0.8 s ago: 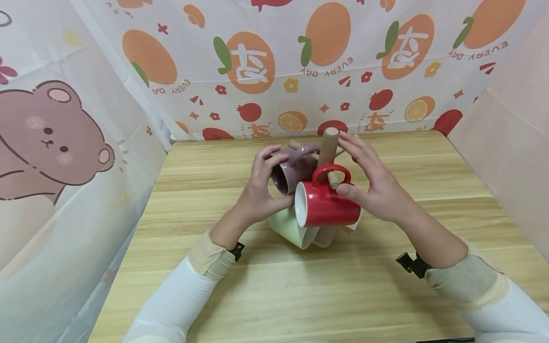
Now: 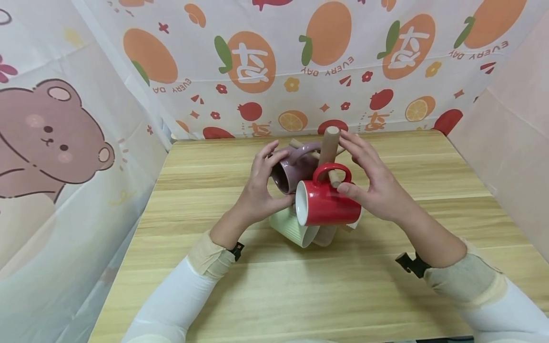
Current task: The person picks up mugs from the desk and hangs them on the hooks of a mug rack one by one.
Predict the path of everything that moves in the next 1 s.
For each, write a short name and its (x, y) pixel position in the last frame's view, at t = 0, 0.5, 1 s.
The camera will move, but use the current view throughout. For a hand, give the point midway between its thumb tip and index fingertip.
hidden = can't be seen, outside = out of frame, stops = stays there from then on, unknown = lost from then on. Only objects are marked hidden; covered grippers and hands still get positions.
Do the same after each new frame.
left hand: (277, 176) (274, 175) (244, 148)
right hand: (325, 163) (325, 163) (347, 145)

